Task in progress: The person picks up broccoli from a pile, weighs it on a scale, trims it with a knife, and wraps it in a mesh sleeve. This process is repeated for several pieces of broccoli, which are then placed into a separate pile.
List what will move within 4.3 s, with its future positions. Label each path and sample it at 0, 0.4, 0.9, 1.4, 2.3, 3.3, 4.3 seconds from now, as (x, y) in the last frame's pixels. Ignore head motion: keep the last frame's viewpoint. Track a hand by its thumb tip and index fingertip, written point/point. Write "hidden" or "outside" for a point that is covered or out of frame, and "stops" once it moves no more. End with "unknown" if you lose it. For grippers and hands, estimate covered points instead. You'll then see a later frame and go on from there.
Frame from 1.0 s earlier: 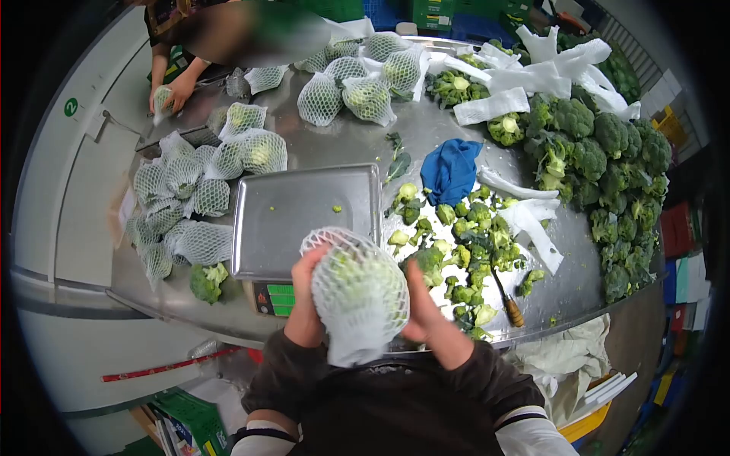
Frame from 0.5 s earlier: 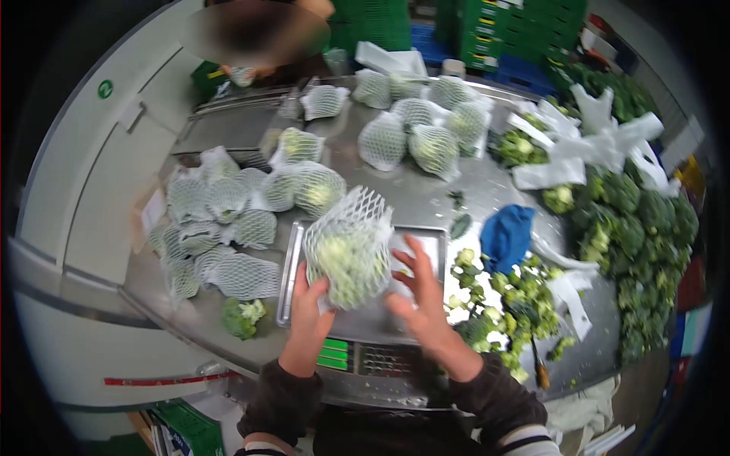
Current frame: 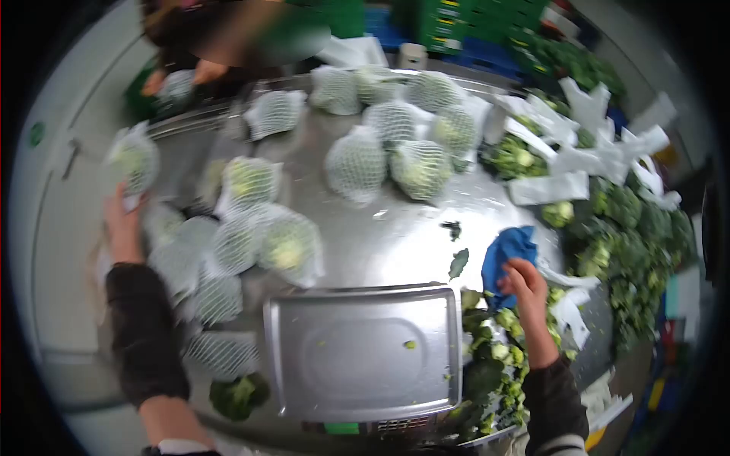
broccoli wrapped in white mesh: (132, 163) (142, 151) (138, 167) stops
leafy broccoli head: (511, 157) (508, 155) (481, 226) (390, 379) (377, 367) (377, 367) (386, 378)
white foam mesh sleeve: (573, 321) (573, 321) (573, 321) (578, 329) (491, 427) outside (378, 450)
left hand: (134, 197)/(122, 183) (136, 190)/(130, 177) (363, 258)/(352, 205) (409, 416)/(391, 361) (517, 423)/(520, 413) (355, 431)/(343, 417) (394, 406)/(367, 375)
right hand: (512, 270)/(508, 263) (518, 173)/(526, 151) (517, 256)/(528, 232) (570, 330)/(585, 315) (551, 393)/(552, 378) (425, 419)/(414, 411) (529, 380)/(534, 372)

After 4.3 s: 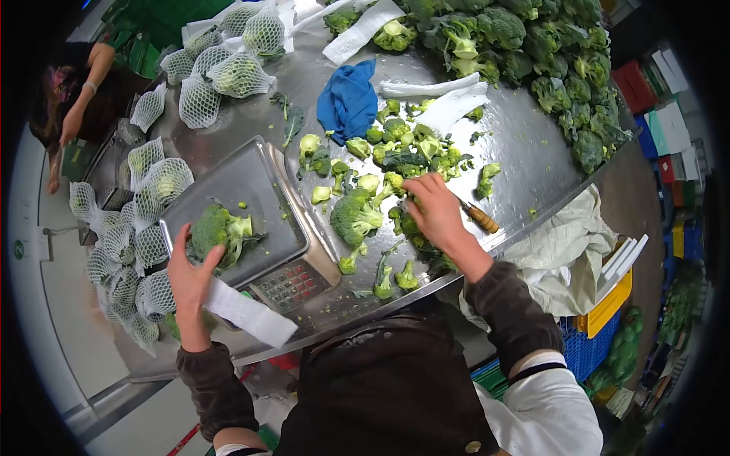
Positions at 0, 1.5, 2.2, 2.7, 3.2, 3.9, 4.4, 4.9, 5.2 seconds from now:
leafy broccoli head: (220, 233) (219, 238) (219, 238) (218, 234) (205, 217) (210, 216) (215, 214) (208, 220) (210, 222)
white foam mesh sleeve: (245, 312) (373, 306) (306, 332) (224, 311) (215, 301) (220, 292) (224, 291) (201, 287) (201, 277)
small broccoli floret: hidden (411, 257) (309, 263) (261, 236) (225, 220) (210, 209) (219, 213) (208, 216) (215, 220)
left hand: (216, 250)/(188, 228) (335, 213)/(339, 216) (264, 244)/(259, 239) (216, 251)/(197, 212) (194, 217)/(193, 201) (198, 221)/(193, 200) (206, 219)/(196, 199) (204, 231)/(192, 199) (208, 228)/(196, 200)
right hand: (411, 202)/(409, 189) (419, 245)/(416, 259) (329, 274)/(312, 241) (274, 245)/(265, 223) (237, 233)/(229, 211) (216, 217)/(213, 202) (208, 200)/(209, 175) (187, 200)/(191, 186) (190, 200)/(192, 199)

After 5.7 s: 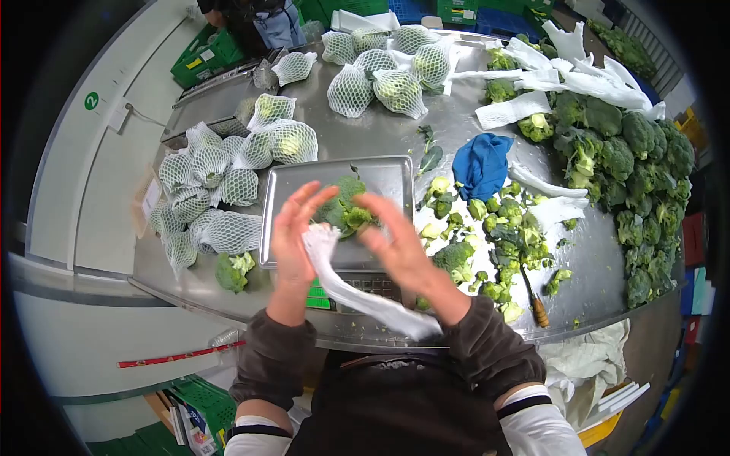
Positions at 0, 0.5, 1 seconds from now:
white foam mesh sleeve: (356, 294) (427, 336) (359, 313)
left hand: (290, 203)/(315, 186) (400, 315)/(404, 304) (359, 305)/(377, 297)
right hand: (362, 236)/(361, 201) (422, 268)/(420, 264) (402, 265)/(384, 267)

